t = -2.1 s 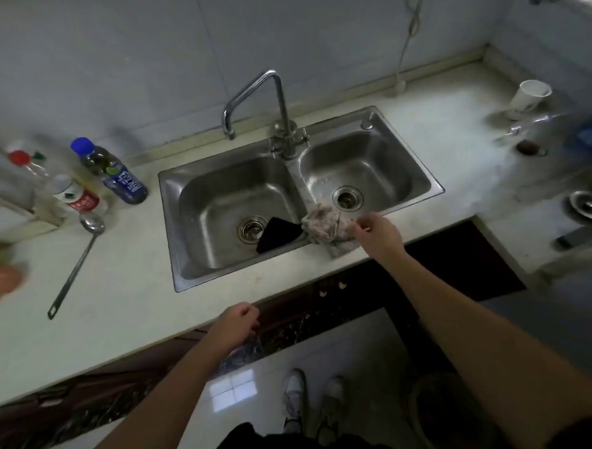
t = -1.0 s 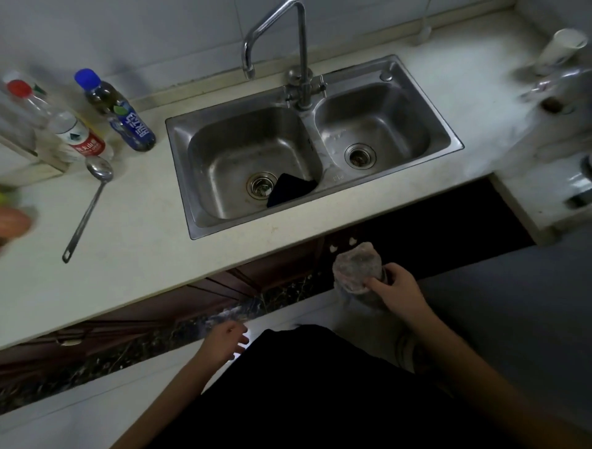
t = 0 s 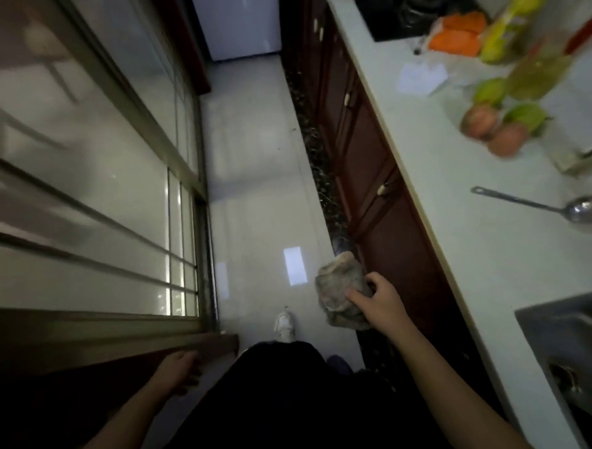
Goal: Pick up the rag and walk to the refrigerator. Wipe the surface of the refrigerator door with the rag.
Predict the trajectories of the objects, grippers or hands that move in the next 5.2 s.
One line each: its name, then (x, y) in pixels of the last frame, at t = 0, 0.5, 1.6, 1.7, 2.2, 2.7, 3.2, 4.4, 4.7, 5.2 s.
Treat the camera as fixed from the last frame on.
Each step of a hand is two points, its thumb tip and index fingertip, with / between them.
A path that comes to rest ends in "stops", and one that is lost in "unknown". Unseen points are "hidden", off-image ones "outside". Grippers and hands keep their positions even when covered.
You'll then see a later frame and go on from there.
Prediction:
gray-brown rag: (342, 291) (320, 198) (259, 15) (257, 6) outside outside outside outside outside outside
left hand: (194, 359)/(198, 373) (224, 213)/(228, 220) (197, 41)/(198, 39) (194, 31)/(197, 31) (175, 28)/(177, 28) outside outside outside outside outside
right hand: (345, 291)/(354, 287) (322, 194)/(330, 193) (260, 8)/(266, 9) (257, 0)/(263, 0) outside outside outside outside outside outside

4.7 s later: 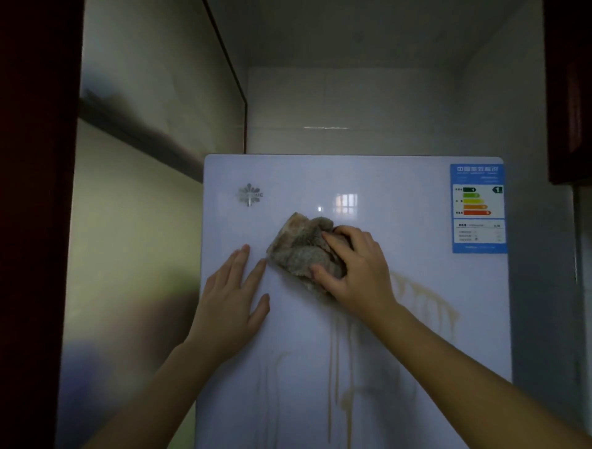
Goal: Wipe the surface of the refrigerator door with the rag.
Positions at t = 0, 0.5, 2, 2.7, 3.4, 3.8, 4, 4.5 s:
gray-brown rag: (305, 250) (333, 227) (286, 204) (247, 211) (288, 231) (325, 242) (384, 197) (392, 202)
left hand: (264, 295)/(258, 261) (263, 302)/(256, 264) (253, 296)/(240, 261) (250, 301)/(239, 261) (251, 302)/(241, 262) (256, 298)/(240, 265) (256, 289)/(241, 261) (297, 281)/(286, 253)
right hand: (315, 262)/(326, 235) (332, 250)/(355, 222) (293, 221)/(306, 187) (261, 223)/(268, 191) (301, 245)/(307, 211) (338, 253)/(342, 218) (386, 211)/(405, 187) (396, 218)/(418, 193)

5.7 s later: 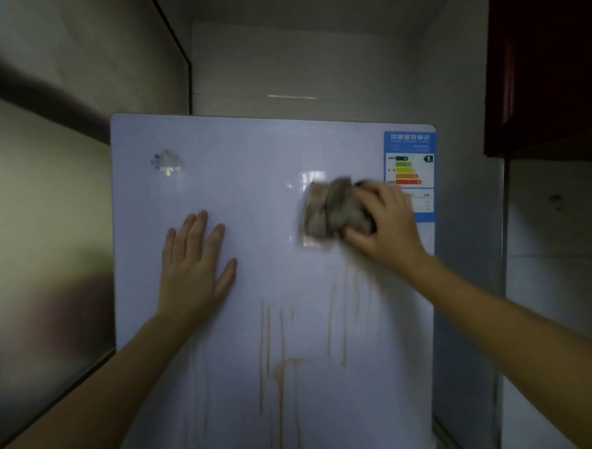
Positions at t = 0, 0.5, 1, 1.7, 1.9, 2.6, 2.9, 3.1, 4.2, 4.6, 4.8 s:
gray-brown rag: (333, 209) (342, 218) (370, 265) (391, 260) (389, 259) (366, 289) (355, 292) (413, 267) (310, 277) (272, 325) (311, 280)
right hand: (343, 228)/(352, 192) (349, 236)/(363, 204) (377, 279)/(390, 253) (381, 265)/(405, 247) (379, 259)/(403, 247) (356, 296)/(382, 271) (345, 300)/(371, 275) (402, 264)/(431, 256) (304, 290)/(324, 261) (272, 340)/(280, 305) (306, 296)/(327, 267)

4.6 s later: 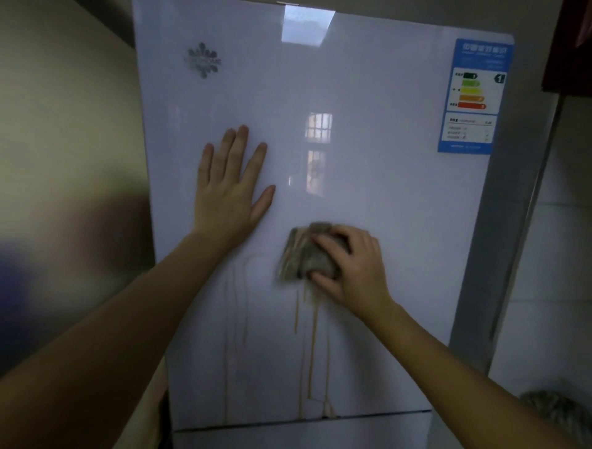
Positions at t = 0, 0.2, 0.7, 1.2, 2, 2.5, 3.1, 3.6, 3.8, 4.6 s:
gray-brown rag: (311, 253) (354, 211) (385, 266) (338, 285) (258, 268) (289, 292) (317, 295) (352, 308) (317, 315) (287, 289)
left hand: (268, 180)/(254, 140) (268, 181)/(254, 142) (269, 183)/(256, 142) (238, 220)/(222, 190) (219, 286)/(209, 253) (215, 288)/(208, 253) (216, 291)/(211, 258) stops
right hand: (311, 267)/(320, 234) (348, 226)/(371, 197) (373, 272)/(406, 252) (328, 291)/(354, 268) (258, 285)/(271, 250) (287, 307)/(304, 275) (312, 304)/(335, 278) (339, 308)/(371, 295) (304, 320)/(334, 298) (278, 297)/(299, 269)

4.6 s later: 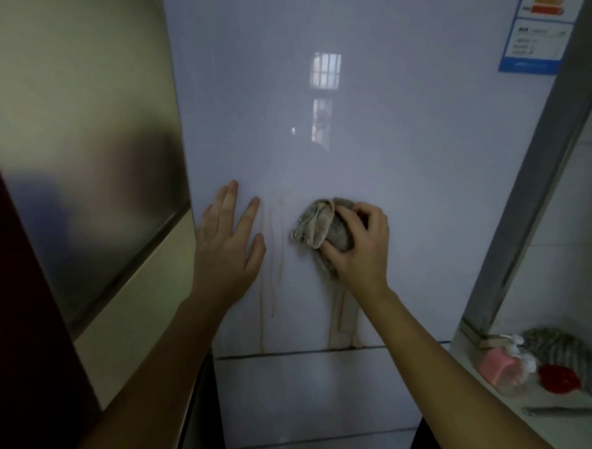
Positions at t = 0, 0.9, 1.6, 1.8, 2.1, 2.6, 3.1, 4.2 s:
gray-brown rag: (325, 228) (359, 235) (375, 288) (374, 288) (374, 288) (381, 303) (358, 265) (338, 282)
right hand: (316, 236)/(337, 208) (351, 245)/(370, 216) (368, 292)/(392, 269) (368, 293)/(391, 269) (369, 291)/(391, 268) (375, 299)/(400, 292) (350, 262)/(375, 255) (329, 287)/(347, 264)

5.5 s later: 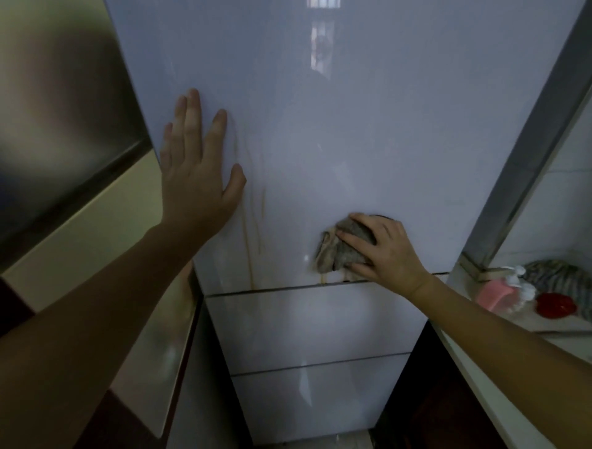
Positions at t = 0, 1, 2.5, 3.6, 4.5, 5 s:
gray-brown rag: (345, 246) (354, 265) (355, 285) (311, 256) (302, 140) (235, 156)
left hand: (235, 162)/(215, 111) (240, 160)/(215, 108) (239, 161)/(213, 109) (239, 163)/(211, 110) (229, 161)/(213, 112) (216, 258)/(201, 232)
right hand: (343, 256)/(341, 228) (360, 255)/(368, 255) (360, 278)/(364, 278) (307, 264)/(321, 242) (304, 159)/(312, 119) (247, 171)/(237, 132)

